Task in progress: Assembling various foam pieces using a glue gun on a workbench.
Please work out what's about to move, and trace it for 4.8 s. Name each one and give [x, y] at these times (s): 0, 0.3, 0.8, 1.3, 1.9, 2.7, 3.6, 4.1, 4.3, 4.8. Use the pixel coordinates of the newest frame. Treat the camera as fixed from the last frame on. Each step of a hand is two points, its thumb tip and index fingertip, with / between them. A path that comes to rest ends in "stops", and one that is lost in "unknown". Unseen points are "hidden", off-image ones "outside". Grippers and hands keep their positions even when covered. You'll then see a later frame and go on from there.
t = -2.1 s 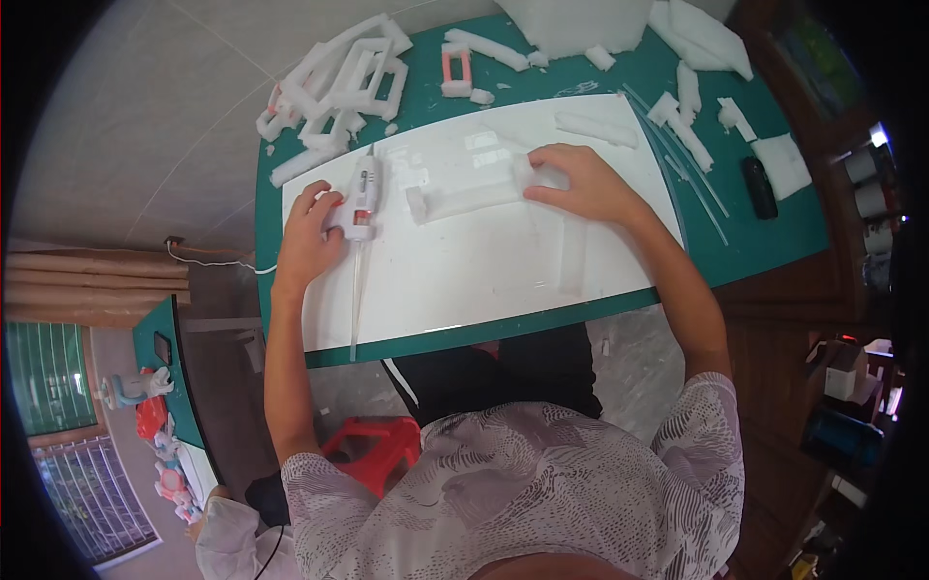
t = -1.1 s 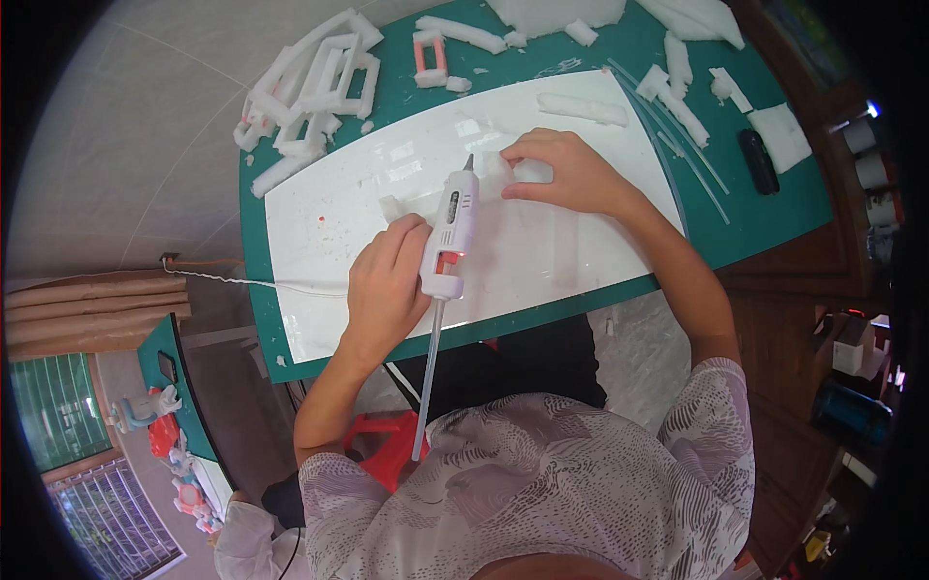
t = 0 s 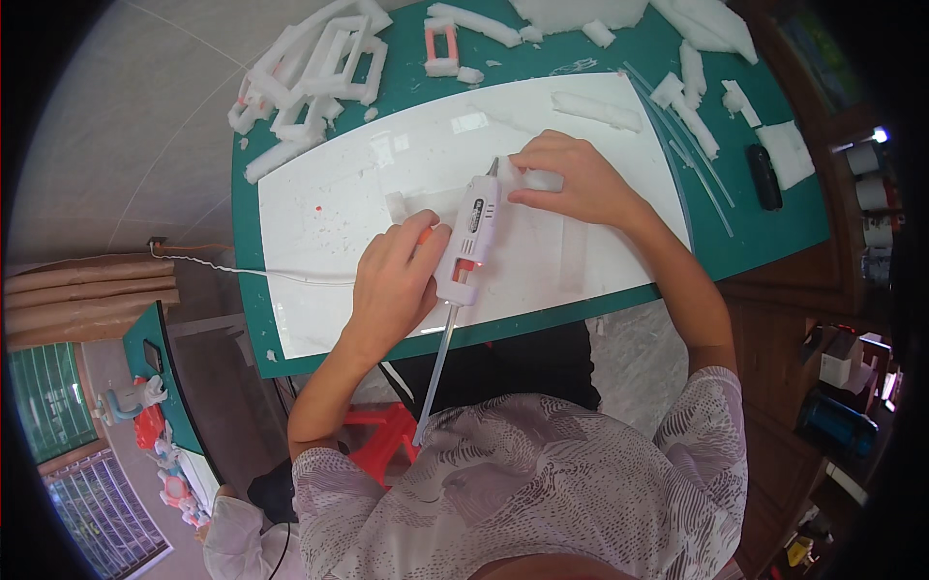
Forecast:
white hot glue gun: [469, 239] [470, 239] [470, 242] [392, 267] [371, 278] [364, 288] [368, 272] stops
white foam frame piece with two end posts: [441, 202] [443, 201] [442, 200] [463, 197] [461, 196] [465, 195] [479, 195] stops
left hand: [424, 265]/[443, 234] [423, 268]/[444, 236] [420, 271]/[444, 237] [360, 302]/[367, 262] [362, 307]/[348, 274] [356, 316]/[342, 281] [343, 305]/[344, 267] [346, 303]/[345, 264] stops
right hand: [518, 198]/[516, 166] [519, 199]/[515, 165] [519, 199]/[515, 165] [523, 197]/[523, 165] [528, 195]/[512, 159] [436, 251]/[421, 201] [396, 226]/[387, 193] stops

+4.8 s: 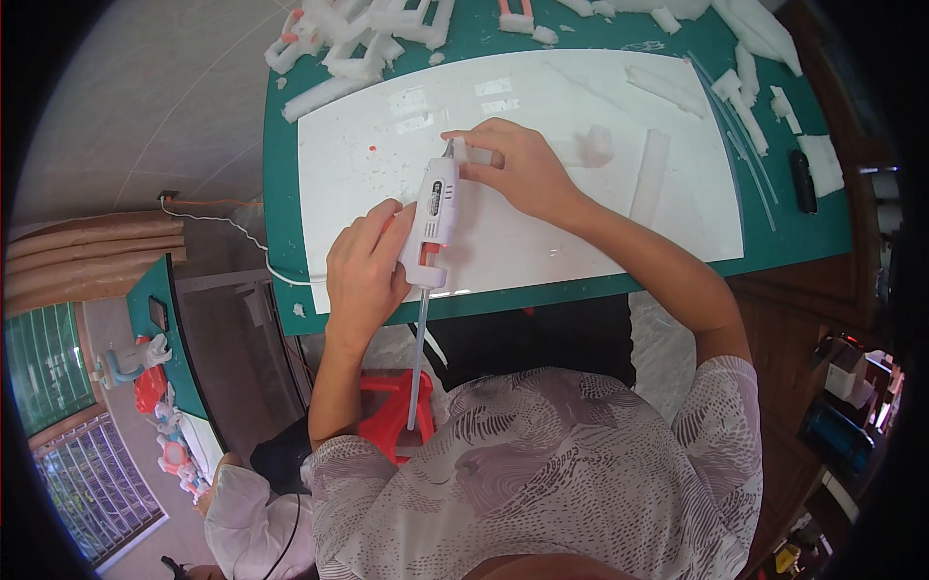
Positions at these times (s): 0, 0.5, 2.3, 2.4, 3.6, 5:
left hand: [389, 257]/[411, 209] [389, 254]/[410, 208] [404, 253]/[411, 207] [405, 252]/[411, 206] [398, 256]/[414, 204] [411, 249]/[411, 209]

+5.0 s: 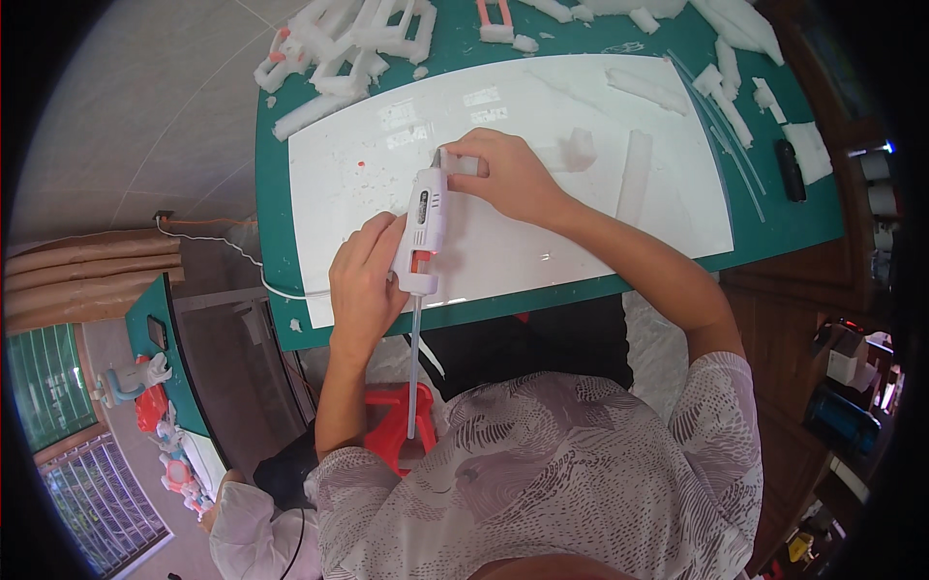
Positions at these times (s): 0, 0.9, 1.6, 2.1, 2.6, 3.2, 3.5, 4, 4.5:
white hot glue gun: [424, 229] [364, 217] [368, 209] [350, 213] stops
white foam frame piece with two end posts: [539, 157] [542, 156] [503, 163] [503, 163] [505, 165] [470, 168] [466, 168] [471, 173] [504, 166]
long white foam strip: [634, 177] [634, 177] [634, 177] [685, 201] [687, 174] [488, 148] [484, 148] [487, 145] [508, 136]
left hand: [402, 261]/[400, 221] [363, 245]/[347, 211] [342, 256]/[342, 207] [438, 195]/[431, 134] [447, 178]/[444, 134] [451, 179]/[448, 131] [451, 180]/[452, 132] [449, 179]/[443, 156] [441, 177]/[434, 155]
right hand: [445, 186]/[444, 156] [447, 188]/[449, 155] [493, 196]/[449, 129] [664, 163]/[675, 151] [678, 171]/[684, 149] [493, 167]/[475, 152] [490, 165]/[472, 149] [512, 160]/[482, 128] [578, 164]/[567, 111]

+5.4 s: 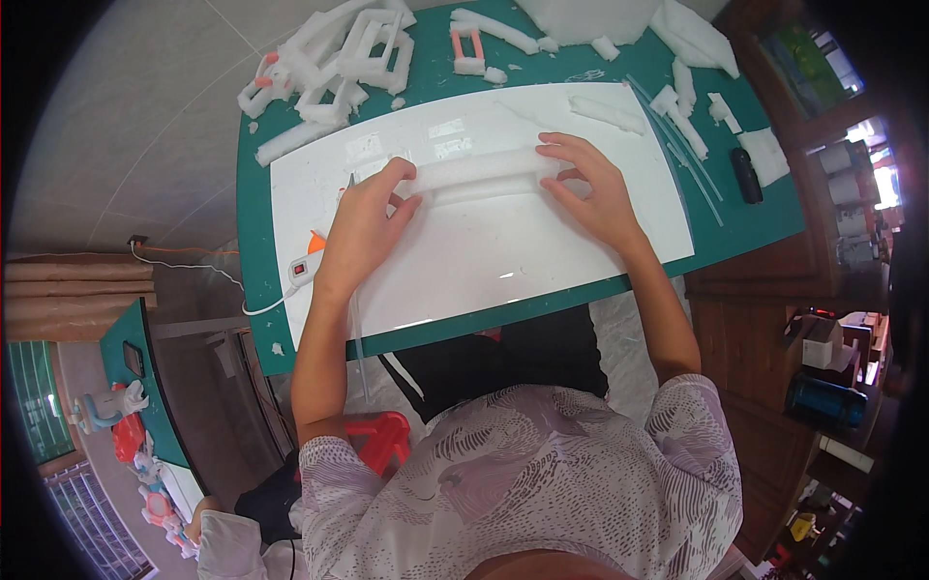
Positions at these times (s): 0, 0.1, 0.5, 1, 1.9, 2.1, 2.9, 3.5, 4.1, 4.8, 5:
left hand: [417, 202]/[410, 179] [417, 202]/[410, 180] [415, 200]/[412, 180] [416, 200]/[412, 181] [423, 210]/[413, 188] [424, 211]/[414, 189] [433, 228]/[418, 150] [433, 232]/[413, 153] [428, 229]/[410, 153] stops
right hand: [549, 181]/[539, 153] [551, 181]/[540, 153] [554, 181]/[544, 152] [554, 182]/[544, 152] [554, 184]/[544, 156] [555, 184]/[544, 157] [555, 181]/[544, 145] [548, 219]/[551, 136] [556, 218]/[552, 141] stops

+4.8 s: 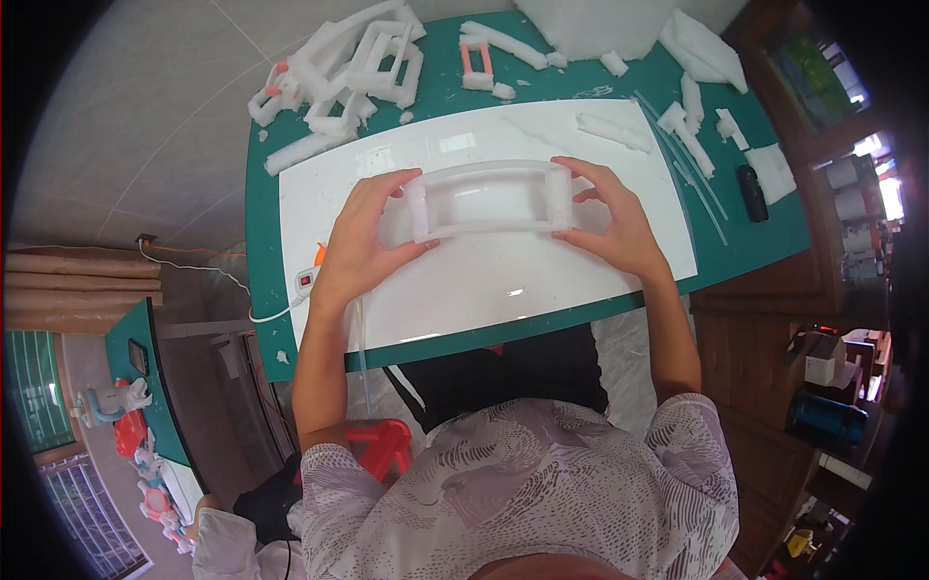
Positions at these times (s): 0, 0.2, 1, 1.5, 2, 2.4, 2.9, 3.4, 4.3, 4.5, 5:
white foam frame piece with two end posts: [489, 216] [490, 217] [496, 217] [487, 200] [369, 134] [312, 5] [369, 43] [439, 64] stops
long white foam strip: [486, 170] [488, 170] [492, 176] [483, 158] [350, 107] outside [364, 27] [430, 57] stops
large white foam frame: [343, 35] [343, 35] [343, 35] [343, 35] [343, 35] [343, 35] [343, 35] [343, 35] [373, 46] [383, 44] [375, 42]
short white foam frame: [388, 64] [388, 64] [388, 64] [388, 64] [388, 64] [388, 64] [388, 64] [388, 64] [485, 99] [515, 106] [515, 106]
left hand: [431, 246]/[416, 176] [431, 246]/[419, 177] [432, 247]/[421, 184] [432, 236]/[413, 165] [336, 198]/[289, 152] [278, 72]/[224, 62] [344, 74]/[306, 43] [272, 142]/[264, 121] [331, 124]/[335, 92] [341, 121]/[339, 80] [314, 95]/[296, 53]
right hand: [561, 234]/[560, 165] [562, 235]/[560, 165] [559, 236]/[561, 168] [557, 228]/[565, 148] [562, 132]/[560, 132] [542, 140]/[541, 139] [530, 161]/[535, 162] [537, 165]/[541, 162] stops

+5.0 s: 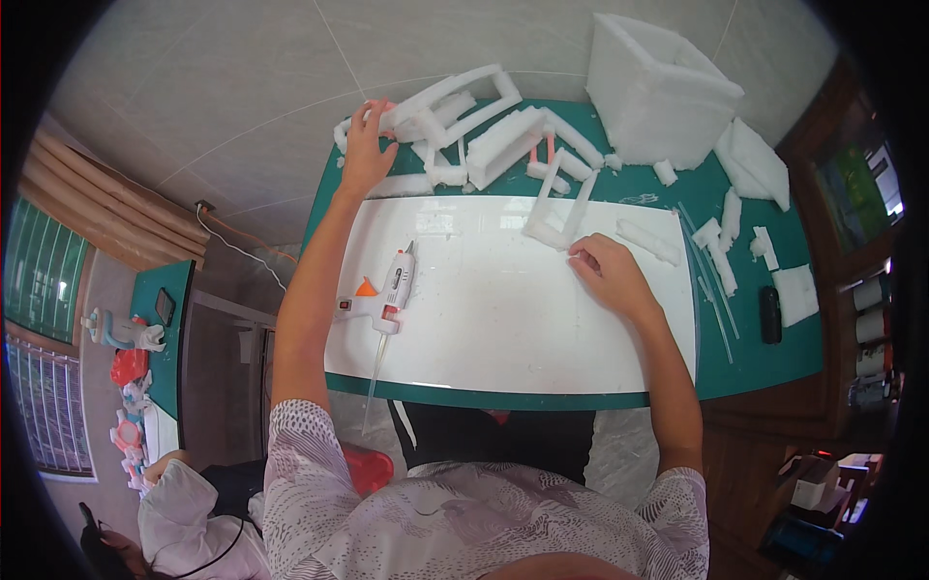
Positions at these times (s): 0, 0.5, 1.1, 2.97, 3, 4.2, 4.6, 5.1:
large white foam frame: [456, 104] [472, 105] [462, 102] [446, 123] [446, 123] hidden hidden hidden
left hand: [391, 142]/[384, 99] [428, 141]/[423, 92] [417, 124]/[423, 87] [342, 439]/[333, 428] [346, 440]/[339, 431] outside outside [673, 559]/[656, 567]
right hand: [575, 263]/[576, 258] [573, 265]/[573, 257] [559, 263]/[559, 255] [608, 249]/[618, 260] [610, 257]/[619, 270] [642, 558]/[660, 504] outside/[643, 567] [672, 564]/[680, 556]

